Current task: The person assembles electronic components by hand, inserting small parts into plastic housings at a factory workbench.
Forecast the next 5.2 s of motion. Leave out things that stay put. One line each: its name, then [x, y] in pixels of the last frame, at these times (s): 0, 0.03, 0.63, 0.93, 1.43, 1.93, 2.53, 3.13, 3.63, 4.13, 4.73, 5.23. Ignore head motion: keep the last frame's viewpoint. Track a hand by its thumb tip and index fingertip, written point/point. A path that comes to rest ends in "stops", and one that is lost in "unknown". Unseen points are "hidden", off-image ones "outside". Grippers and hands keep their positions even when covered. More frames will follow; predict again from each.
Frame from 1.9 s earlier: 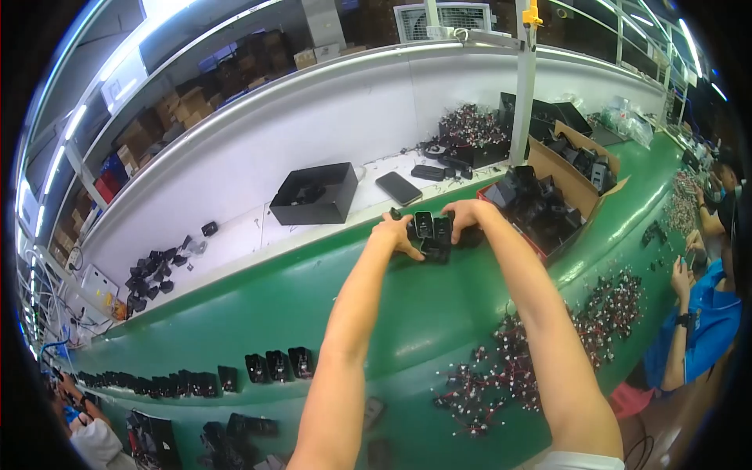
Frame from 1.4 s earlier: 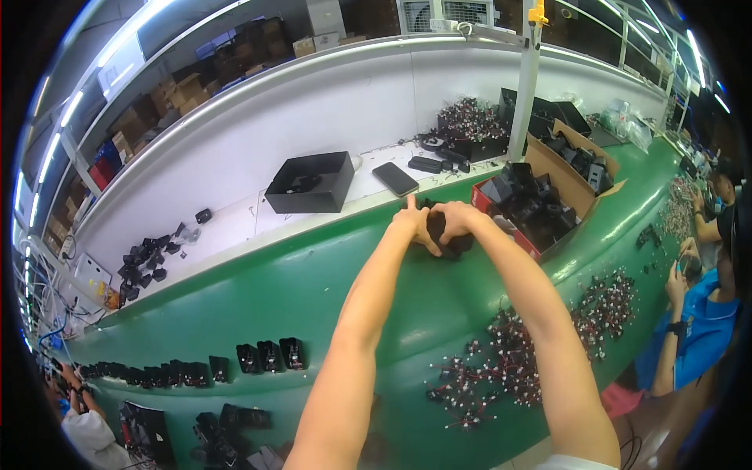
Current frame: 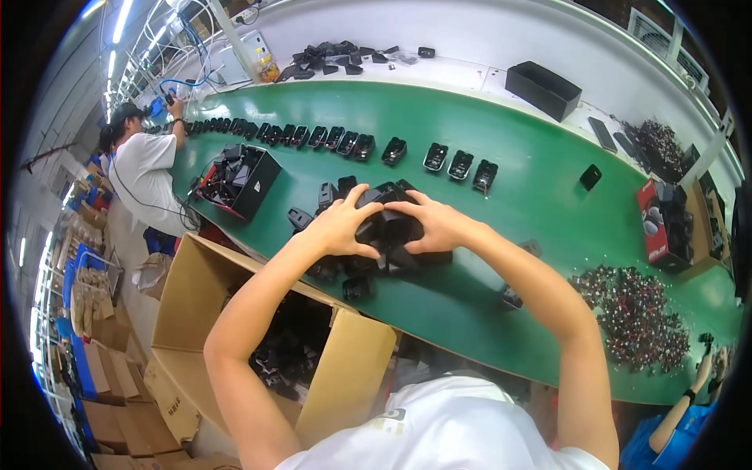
red and black box: [664, 226] [664, 226] [664, 226] [664, 226] [664, 226] [664, 226] [660, 224] [646, 170] [437, 152] [194, 346] [179, 309] [156, 278]
black plastic housing: [590, 177] [590, 177] [588, 173] [588, 171] [521, 240] [526, 228] stops
black plastic housing: hidden hidden hidden hidden hidden hidden hidden hidden hidden [564, 207] [564, 207] [561, 189]
left hand: [373, 257]/[382, 203] [368, 259]/[379, 204] [430, 303]/[456, 264] [407, 327]/[446, 296] [397, 295]/[419, 283] [480, 310]/[508, 285] [550, 285]/[561, 273] [616, 161]/[598, 170] [322, 135]/[354, 133] [149, 351]/[155, 333] [197, 344]/[184, 304] [129, 316]/[109, 280]
right hand: [408, 252]/[389, 204] [410, 255]/[388, 206] [576, 166]/[587, 141] [578, 178]/[585, 162] [512, 251]/[516, 226] [524, 252]/[523, 244] [642, 248]/[650, 248] [650, 237]/[654, 234] [516, 216]/[518, 203] [286, 337]/[279, 321] [494, 132]/[488, 119] [551, 184]/[560, 173]

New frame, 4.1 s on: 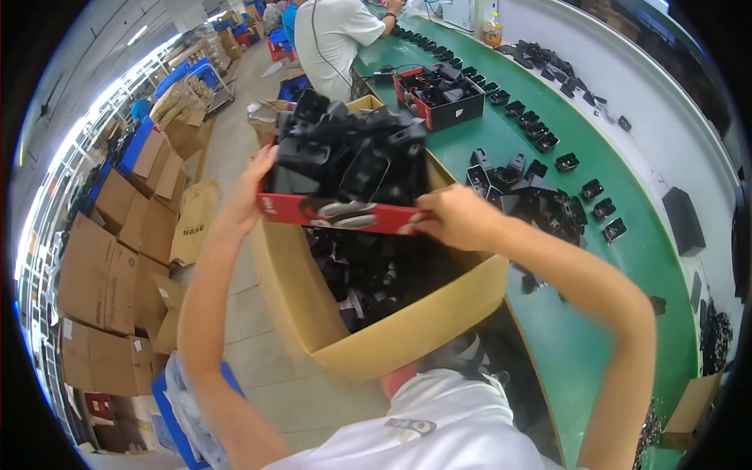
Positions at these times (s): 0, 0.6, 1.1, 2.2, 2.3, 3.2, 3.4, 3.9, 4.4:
red and black box: [347, 170] [359, 131] [352, 93] [687, 235] [691, 278] hidden hidden hidden hidden
left hand: [270, 146]/[283, 140] [326, 176]/[358, 134] [295, 97]/[313, 53] [658, 143]/[655, 126] [676, 196]/[678, 187] [647, 215]/[643, 210] [624, 194]/[617, 188] [621, 237]/[621, 234] [662, 356]/[669, 350]
right hand: [422, 231]/[425, 215] [645, 215]/[647, 203] [642, 289]/[651, 288] [667, 285]/[668, 270] [669, 322]/[658, 309] unknown

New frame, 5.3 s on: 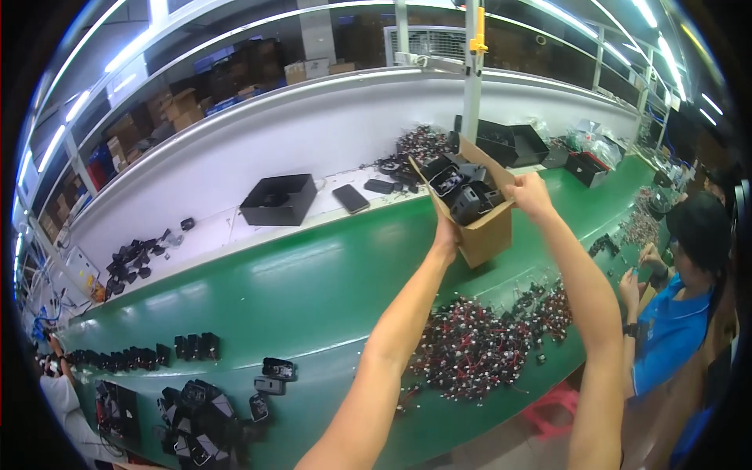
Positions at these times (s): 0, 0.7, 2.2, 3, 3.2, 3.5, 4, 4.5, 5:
small cardboard box: [470, 202] [184, 294] [178, 394] [173, 394] [170, 391] [153, 397] outside outside [135, 353]
left hand: [442, 199]/[456, 193] [134, 306]/[176, 269] [201, 393]/[196, 365] [199, 394]/[193, 366] [192, 394]/[186, 366] [163, 399]/[157, 369] outside/[127, 460] outside [173, 398]/[157, 371]
right hand: [504, 188]/[505, 188] [204, 241]/[214, 243] [161, 394]/[159, 386] [160, 387]/[158, 384] [155, 378]/[153, 376] [124, 382]/[126, 378] unknown

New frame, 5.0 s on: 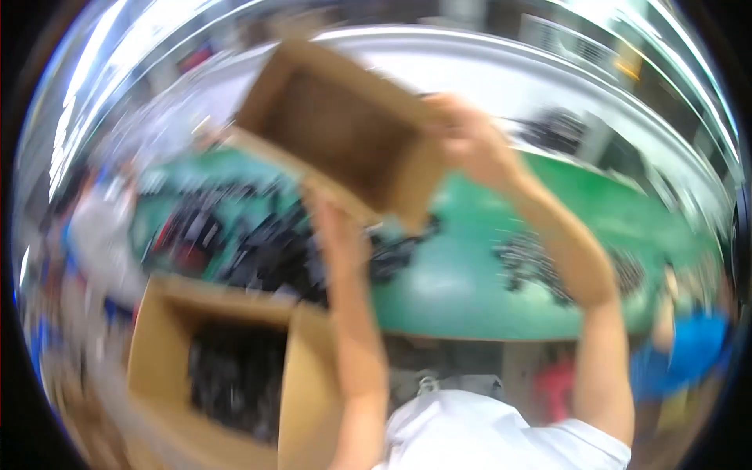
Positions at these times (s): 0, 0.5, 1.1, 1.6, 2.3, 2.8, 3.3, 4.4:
small cardboard box: [341, 132] [635, 158] [656, 171] stops
black plastic housing: hidden hidden hidden [380, 267] [374, 257] [447, 266] [453, 293] [449, 259]
small wired component: hidden hidden hidden hidden hidden hidden [512, 287] [451, 277]
left hand: [336, 196]/[319, 174] [399, 209]/[396, 192] [355, 264]/[349, 242] [371, 292]/[359, 277] [378, 249]/[377, 242] [447, 262]/[447, 248] [450, 287]/[453, 279] [435, 250]/[450, 249]
right hand: [439, 137]/[424, 114] [636, 205]/[635, 200] [626, 165]/[629, 170] [523, 258]/[515, 242] [441, 240]/[440, 224] [443, 287]/[454, 266] [507, 293]/[511, 279] [454, 284]/[457, 274]

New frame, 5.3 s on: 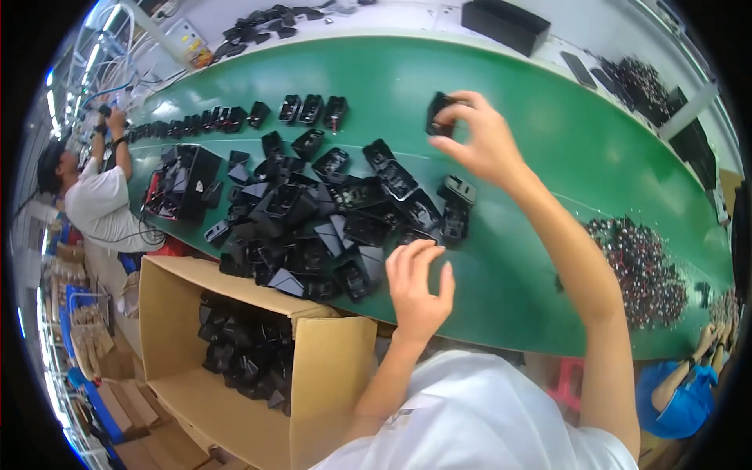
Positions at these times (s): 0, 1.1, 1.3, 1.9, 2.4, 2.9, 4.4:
black plastic housing: [442, 115] [360, 114] stops
black plastic housing: [411, 240] [427, 266] [454, 275] [510, 315] [504, 312] [505, 310] [510, 291]
small wired component: hidden [561, 286] [571, 296] [528, 301] [526, 314] [526, 305] [518, 307]
left hand: [445, 267]/[439, 251] [443, 273]/[443, 254] [458, 289]/[454, 253] [513, 323]/[522, 296] [499, 340]/[501, 282] [499, 343]/[503, 287] [504, 282]/[501, 251]
right hand: [438, 146]/[444, 127] [557, 292]/[572, 284] [565, 300]/[577, 288] [532, 306]/[538, 293] [528, 325]/[534, 317] [523, 313]/[534, 309] [507, 330]/[513, 300]

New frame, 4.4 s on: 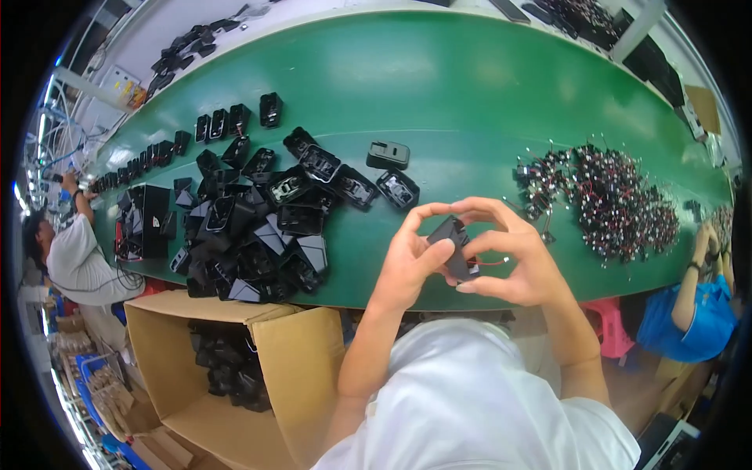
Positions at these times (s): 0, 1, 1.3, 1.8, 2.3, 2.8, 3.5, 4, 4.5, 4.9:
black plastic housing: [454, 249] [305, 98] [287, 103] stops
black plastic housing: [388, 155] [386, 142] [385, 138] [470, 232] [490, 237] [490, 242] [455, 245] [465, 243] stops
small wired component: hidden hidden [540, 231] [559, 244] [555, 226] [521, 241] [474, 260] [483, 237] [474, 253] [470, 261]
left hand: [449, 240]/[444, 206] [424, 170]/[409, 142] [399, 145]/[383, 114] [434, 221]/[477, 205] [472, 220]/[496, 219] [511, 246]/[507, 228] [413, 200]/[473, 233] [432, 238]/[477, 211] [452, 283]/[466, 214] [425, 252]/[481, 217]
right hand: [467, 292]/[464, 258] [319, 116]/[316, 95] [516, 132]/[524, 129] [548, 242]/[553, 232] [561, 227]/[559, 217] [526, 239]/[528, 232] [481, 256]/[485, 255] [491, 234]/[500, 233] [480, 256]/[486, 256] [483, 265]/[478, 264]

